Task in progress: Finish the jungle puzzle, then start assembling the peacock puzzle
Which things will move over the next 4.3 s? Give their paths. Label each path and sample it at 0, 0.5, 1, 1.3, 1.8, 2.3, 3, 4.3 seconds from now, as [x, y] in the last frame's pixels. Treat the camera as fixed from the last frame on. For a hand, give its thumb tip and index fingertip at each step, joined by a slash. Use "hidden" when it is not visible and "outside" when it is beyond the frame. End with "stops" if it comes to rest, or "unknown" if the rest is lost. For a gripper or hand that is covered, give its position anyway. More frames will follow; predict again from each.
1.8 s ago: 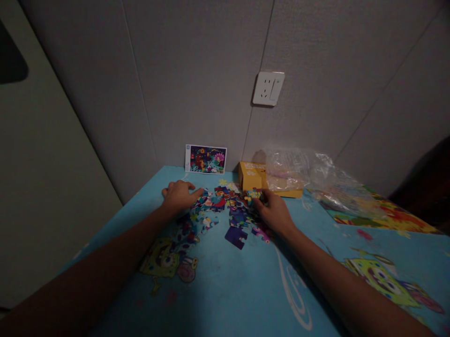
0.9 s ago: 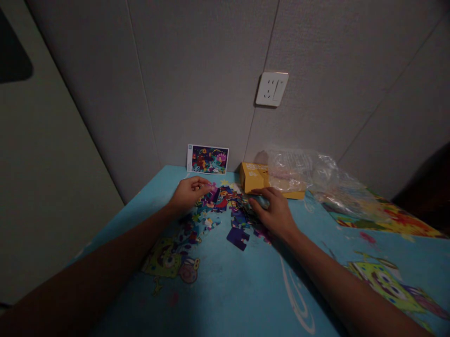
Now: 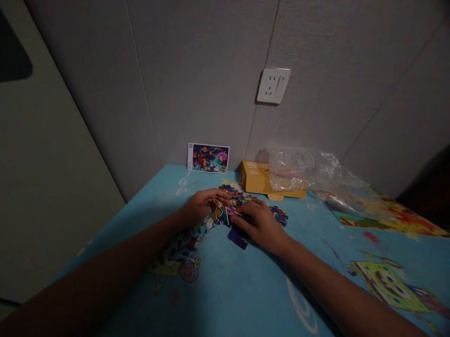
bunch of colorful puzzle pieces: [229, 211] [231, 211] [244, 202] stops
left hand: [214, 212]/[229, 201] [224, 212]/[233, 203] [213, 203]/[205, 192] [210, 200]/[206, 195] [219, 211]/[219, 197] [215, 196]/[212, 199] [206, 195]/[208, 195] [212, 204]/[214, 191]
right hand: [232, 217]/[235, 224] [230, 220]/[237, 224] [245, 203]/[250, 212] stops

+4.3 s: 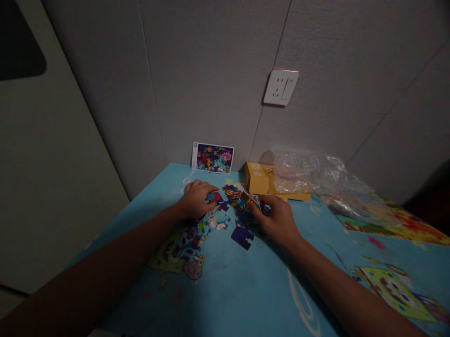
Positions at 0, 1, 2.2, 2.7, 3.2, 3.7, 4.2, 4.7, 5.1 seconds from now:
bunch of colorful puzzle pieces: [248, 201] [245, 204] [247, 206] [247, 209] [245, 213] [237, 211] [236, 209] [235, 204] [233, 208]
left hand: [215, 203]/[218, 191] [220, 193]/[219, 197] [216, 195]/[217, 193] [216, 196]/[218, 195] [217, 198]/[219, 198] [234, 222]/[238, 212] [232, 219]/[236, 209] [228, 213]/[230, 201] [229, 223]/[232, 202]
right hand: [251, 202]/[255, 211] [247, 206]/[245, 205] [240, 220]/[248, 201] [245, 209]/[252, 206] [243, 216]/[247, 207] [239, 219]/[238, 208] [245, 221]/[235, 199] [245, 212]/[240, 203] [245, 211]/[240, 205]

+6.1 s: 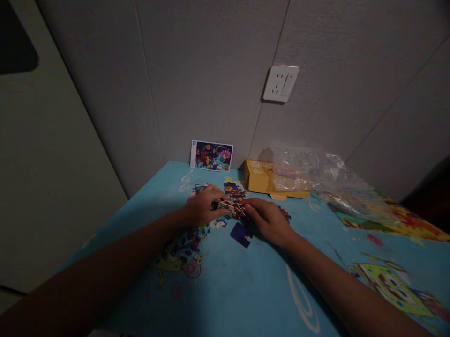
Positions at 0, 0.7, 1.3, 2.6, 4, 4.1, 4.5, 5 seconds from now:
bunch of colorful puzzle pieces: [233, 206] [214, 191] hidden hidden hidden hidden hidden hidden
blue and yellow edge puzzle piece: hidden hidden hidden hidden [213, 192] [213, 192] [213, 193] [228, 203]
left hand: [228, 212]/[229, 203] [209, 185]/[203, 178] [228, 223]/[234, 213] [216, 192]/[212, 185] [215, 197]/[215, 186] [215, 197]/[215, 186] [209, 195]/[216, 187] [221, 214]/[229, 197]
right hand: [245, 206]/[238, 210] [242, 217]/[241, 202] [240, 221]/[236, 202] [237, 219]/[237, 203] [242, 215]/[244, 204] [244, 213]/[244, 204] [250, 208]/[247, 203] [243, 216]/[243, 206]

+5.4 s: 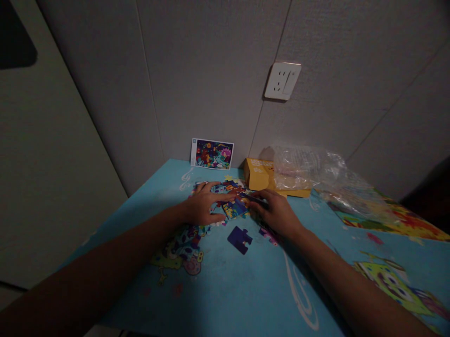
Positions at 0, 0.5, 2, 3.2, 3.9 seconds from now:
dark blue corner puzzle piece: [239, 240] [239, 240] [238, 226] [237, 225] [241, 205]
pink puzzle piece with spots: [269, 235] [269, 235] [245, 261] [240, 269] [239, 267]
left hand: [223, 219]/[236, 199] [216, 197]/[219, 185] [232, 212]/[239, 208] [214, 239]/[228, 200] [225, 216]/[231, 196]
right hand: [249, 203]/[248, 198] [250, 207]/[247, 198] [238, 247]/[258, 255] [239, 256]/[239, 242] [248, 210]/[249, 208]

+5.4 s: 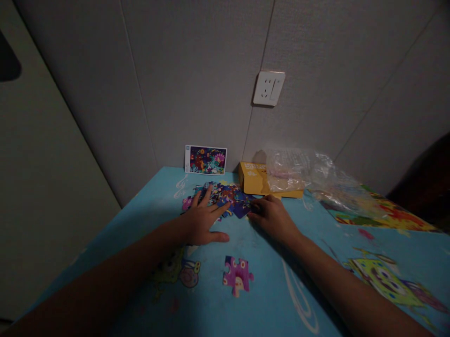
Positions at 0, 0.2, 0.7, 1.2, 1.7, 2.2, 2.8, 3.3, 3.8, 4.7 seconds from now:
left hand: [229, 240]/[231, 201] [228, 239]/[228, 205] [227, 239]/[228, 206] [226, 238]/[229, 207] [227, 239]/[237, 202] [213, 202]/[206, 180] [217, 204]/[217, 179] [213, 202]/[211, 189] [212, 196]/[211, 186] [207, 198]/[206, 196]
right hand: [250, 213]/[251, 203] [251, 212]/[251, 204] [247, 214]/[240, 210] [248, 216]/[240, 211] [243, 214]/[246, 206] [240, 216]/[241, 213] [238, 221]/[231, 195] [238, 219]/[235, 207] [235, 221]/[231, 195] [237, 217]/[235, 206]

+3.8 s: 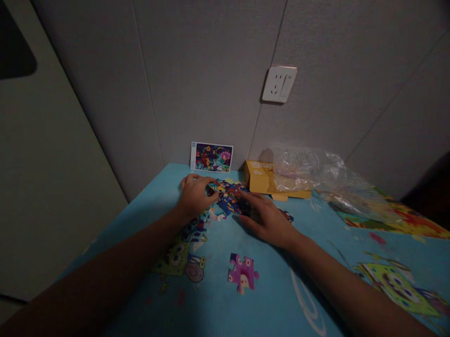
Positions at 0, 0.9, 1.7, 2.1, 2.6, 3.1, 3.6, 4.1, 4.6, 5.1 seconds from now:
purple and magenta puzzle piece: hidden hidden hidden [213, 192] [218, 185] [238, 223] [238, 221] [231, 222] [231, 225] [229, 228]
left hand: [218, 193]/[217, 183] [213, 195]/[211, 193] [225, 201]/[227, 187] [214, 199]/[211, 186] [216, 195]/[215, 176] [218, 200]/[223, 189] [233, 232]/[236, 215] [230, 208]/[234, 208] [232, 211]/[234, 211] [229, 211]/[232, 215]
right hand: [241, 218]/[237, 192] [242, 215]/[241, 203] [240, 219]/[237, 194] [241, 216]/[241, 202] [246, 207]/[245, 187] [242, 214]/[240, 204] [240, 229]/[247, 222] [239, 230]/[240, 225] [237, 239]/[235, 216] [242, 267]/[241, 231]

